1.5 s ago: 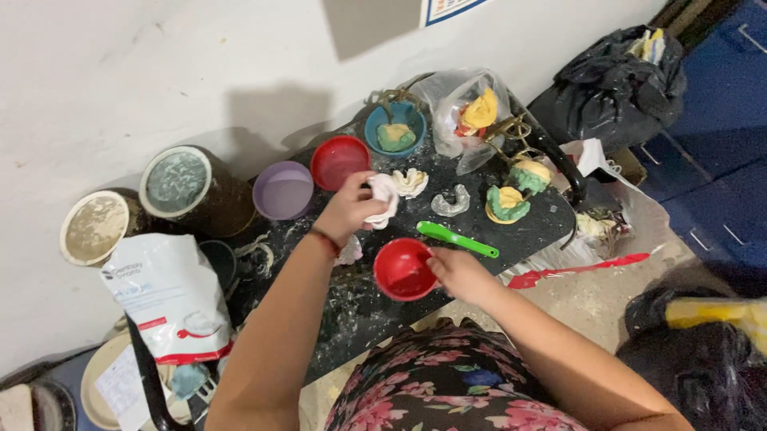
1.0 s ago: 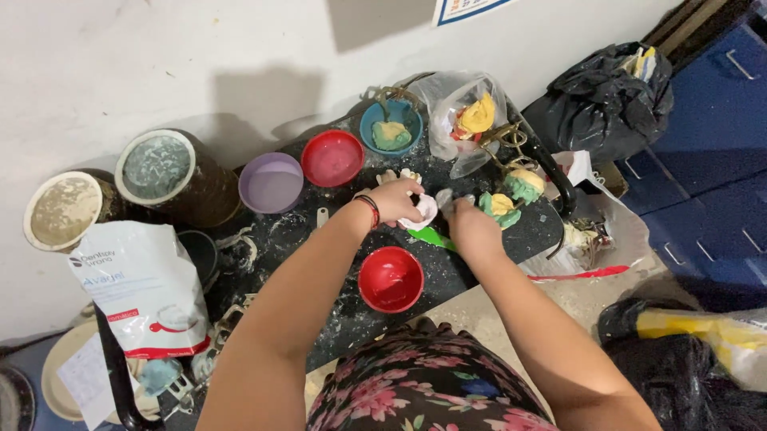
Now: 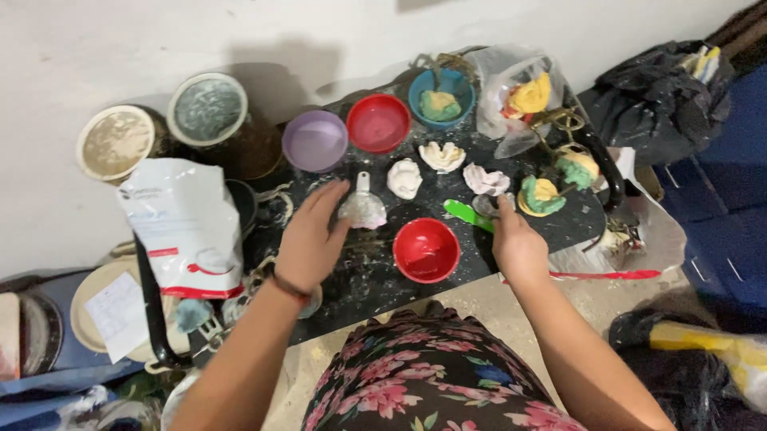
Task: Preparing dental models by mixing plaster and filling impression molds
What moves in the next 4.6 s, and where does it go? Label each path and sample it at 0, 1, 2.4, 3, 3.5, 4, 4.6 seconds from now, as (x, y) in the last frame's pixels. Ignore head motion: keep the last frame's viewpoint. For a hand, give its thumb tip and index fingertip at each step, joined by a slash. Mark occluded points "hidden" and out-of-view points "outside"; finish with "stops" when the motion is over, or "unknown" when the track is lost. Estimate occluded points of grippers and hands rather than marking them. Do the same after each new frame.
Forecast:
white and red powder bag: (186, 230) (166, 226) (433, 254) (529, 228) (499, 226) (490, 230) (488, 225)
left hand: (345, 216)/(346, 180) (204, 230)/(218, 214) (329, 231)/(377, 224) (436, 235)/(436, 228) (410, 241)/(402, 251) (405, 245)/(396, 253) (405, 246)/(399, 243)
right hand: (498, 223)/(503, 197) (536, 243)/(537, 268) (473, 334)/(468, 316) (557, 282)/(569, 248) (570, 254)/(570, 231) (568, 253)/(567, 232) (573, 250)/(576, 223)

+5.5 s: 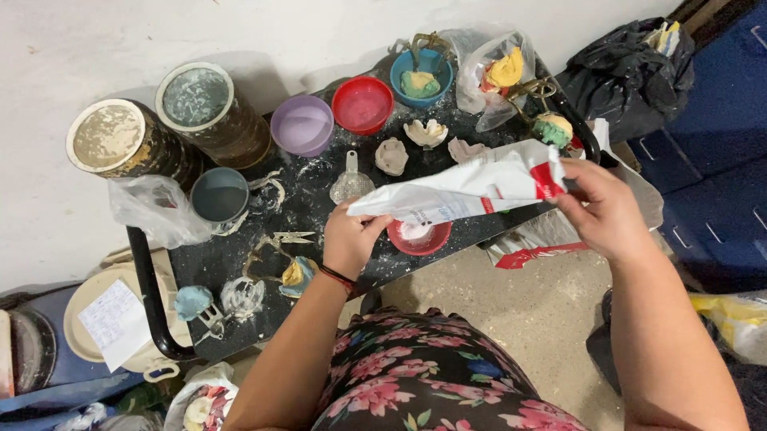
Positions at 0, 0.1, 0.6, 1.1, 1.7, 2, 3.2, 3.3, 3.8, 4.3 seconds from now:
white and red powder bag: (461, 189) (461, 189) (458, 185) (455, 183) (454, 182) (458, 181) (484, 189) (480, 189) (508, 211) (345, 236)
left hand: (388, 218)/(386, 209) (387, 217)/(384, 214) (386, 215)/(380, 215) (383, 215)/(372, 231) (384, 213)/(367, 235) (386, 212)/(356, 238) (400, 203)/(381, 210) (398, 202)/(379, 209) (445, 181)/(443, 171) (229, 191)/(258, 186)
right hand: (553, 197)/(548, 169) (552, 199)/(545, 171) (549, 192)/(545, 166) (543, 193)/(541, 165) (543, 193)/(542, 169) (549, 190)/(550, 165) (550, 219)/(559, 207) (546, 222)/(556, 212) (506, 286)/(509, 276) (466, 244)/(469, 230)

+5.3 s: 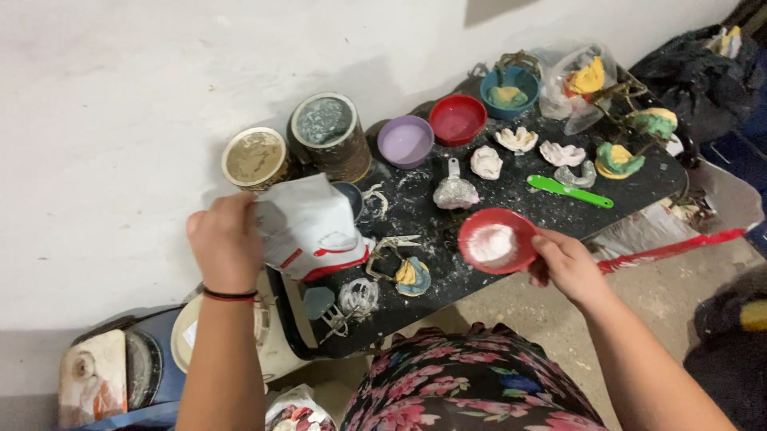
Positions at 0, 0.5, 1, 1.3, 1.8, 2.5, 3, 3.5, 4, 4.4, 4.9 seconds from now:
red mixing bowl: (497, 241) (476, 222) (419, 243) (397, 249) (419, 225) (478, 220) (483, 221) (480, 223) (455, 244) (434, 259) (477, 220)
white and red powder bag: (307, 227) (318, 241) (324, 221) stops
purple bowl: (405, 140) (405, 140) (405, 140) (402, 141) (437, 146) (511, 173) (512, 172) (494, 171) (411, 137) (397, 134) (394, 133)
left hand: (247, 206)/(252, 198) (279, 227)/(269, 201) (387, 246)/(407, 238) (366, 264)/(382, 244) (396, 235)/(393, 227) (455, 222)/(453, 210) (457, 223)/(457, 211) (451, 224)/(453, 210) (430, 258)/(431, 237) (409, 271)/(411, 247) (467, 240)/(460, 211)
right hand: (534, 238)/(520, 240) (508, 209)/(492, 222) (443, 176)/(432, 180) (399, 171)/(405, 155) (467, 176)/(466, 159) (544, 202)/(544, 193) (548, 196)/(548, 194) (543, 189)/(538, 196) (428, 158)/(428, 155) (402, 165)/(413, 136) (589, 198)/(593, 186)

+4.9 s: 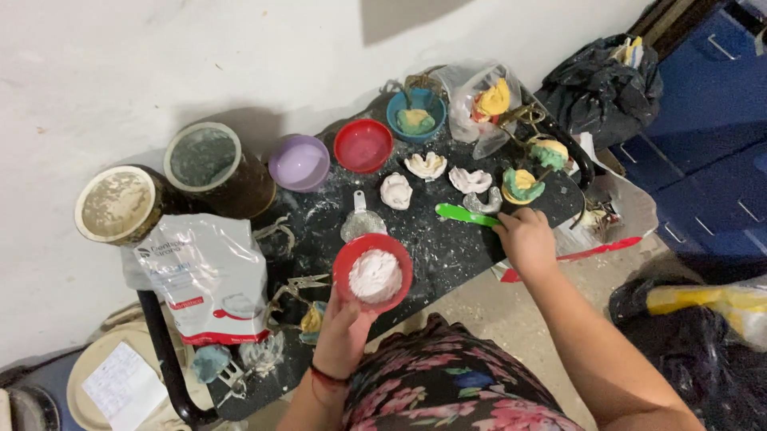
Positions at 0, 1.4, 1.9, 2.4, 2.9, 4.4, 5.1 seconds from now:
red mixing bowl: (373, 273) (413, 285) (407, 284) (399, 280) (402, 281) (353, 282) (373, 281)
green spatula: (470, 217) (383, 306) (389, 296) (372, 319) (353, 292) (352, 320) (352, 320)
red bowl: (363, 145) (363, 145) (363, 145) (363, 145) (363, 145) (361, 147) (398, 227)
left hand: (357, 302)/(358, 261) (380, 267)/(407, 254) (369, 268)/(399, 253) (362, 265)/(389, 252) (367, 259)/(393, 248) (306, 283)/(332, 257) (334, 269)/(357, 247)
right hand: (498, 226)/(502, 213) (431, 273)/(433, 285) (444, 262)/(448, 275) (423, 288)/(427, 296) (406, 265)/(417, 266) (378, 181)/(384, 159) (424, 261)/(433, 242)

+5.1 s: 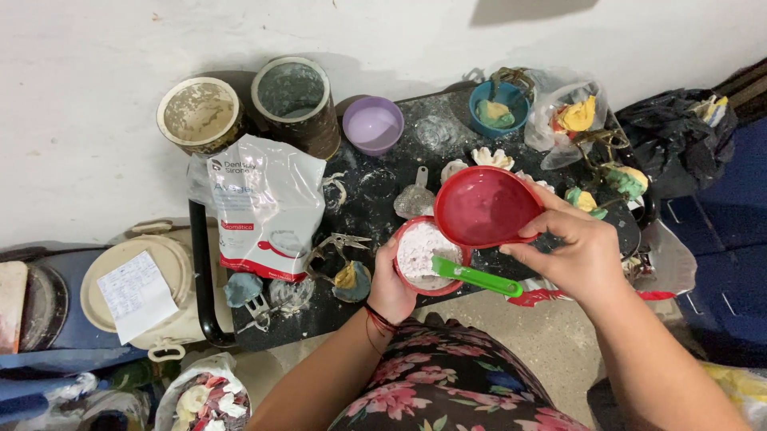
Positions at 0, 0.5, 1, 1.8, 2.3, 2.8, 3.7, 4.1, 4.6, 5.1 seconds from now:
red mixing bowl: (429, 256) (429, 258) (425, 257) (401, 268) (393, 262) (435, 277) (490, 277) (536, 283) (548, 272) (525, 249)
green spatula: (476, 277) (476, 277) (476, 277) (476, 277) (476, 277) (504, 283) (548, 294) (625, 312) (664, 285) (574, 232)
red bowl: (485, 207) (486, 214) (479, 213) (435, 118) stops
left hand: (395, 233)/(420, 219) (399, 235)/(422, 221) (390, 239)/(425, 226) (361, 254)/(398, 239) (351, 250)/(371, 230) (405, 256)/(427, 242) (462, 249)/(483, 241) (509, 263)/(529, 253) (523, 250)/(536, 235) (506, 230)/(521, 208)
right hand: (498, 247)/(515, 231) (501, 248)/(517, 239) (498, 252)/(516, 243) (435, 147)/(441, 145) (434, 163)/(439, 155) (473, 286)/(470, 284) (516, 276)/(534, 278) (555, 286)/(577, 285) (575, 254)/(597, 266) (543, 236)/(555, 239)

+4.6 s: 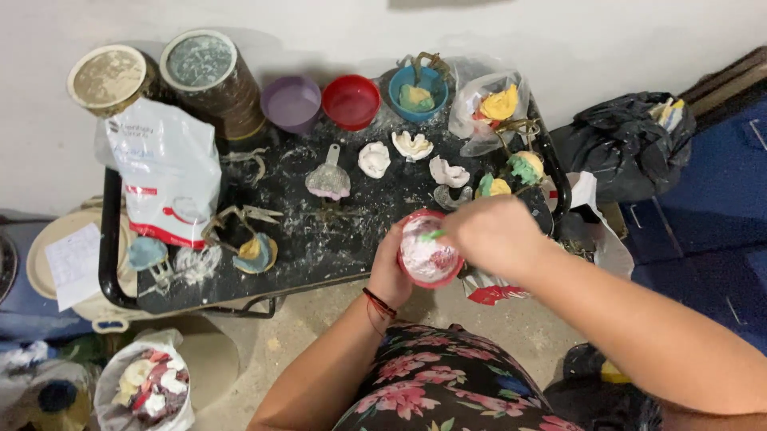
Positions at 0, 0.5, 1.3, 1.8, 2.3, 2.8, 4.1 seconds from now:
red mixing bowl: (430, 249) (405, 224) (359, 203) (356, 203) (402, 222) (412, 214) (406, 199)
green spatula: (434, 235) (346, 163) (287, 178) (289, 181) (375, 168) (425, 216) (393, 208)
left hand: (403, 225)/(425, 213) (384, 204)/(409, 185) (340, 188)/(353, 170) (343, 189)/(351, 169) (385, 223)/(401, 179) (408, 200)/(397, 188) (403, 203)/(395, 162)
right hand: (443, 227)/(463, 240) (420, 211)/(433, 214) (384, 233)/(410, 252) (382, 227)/(402, 246) (444, 206)/(454, 205) (442, 260)/(447, 252) (423, 262)/(422, 253)

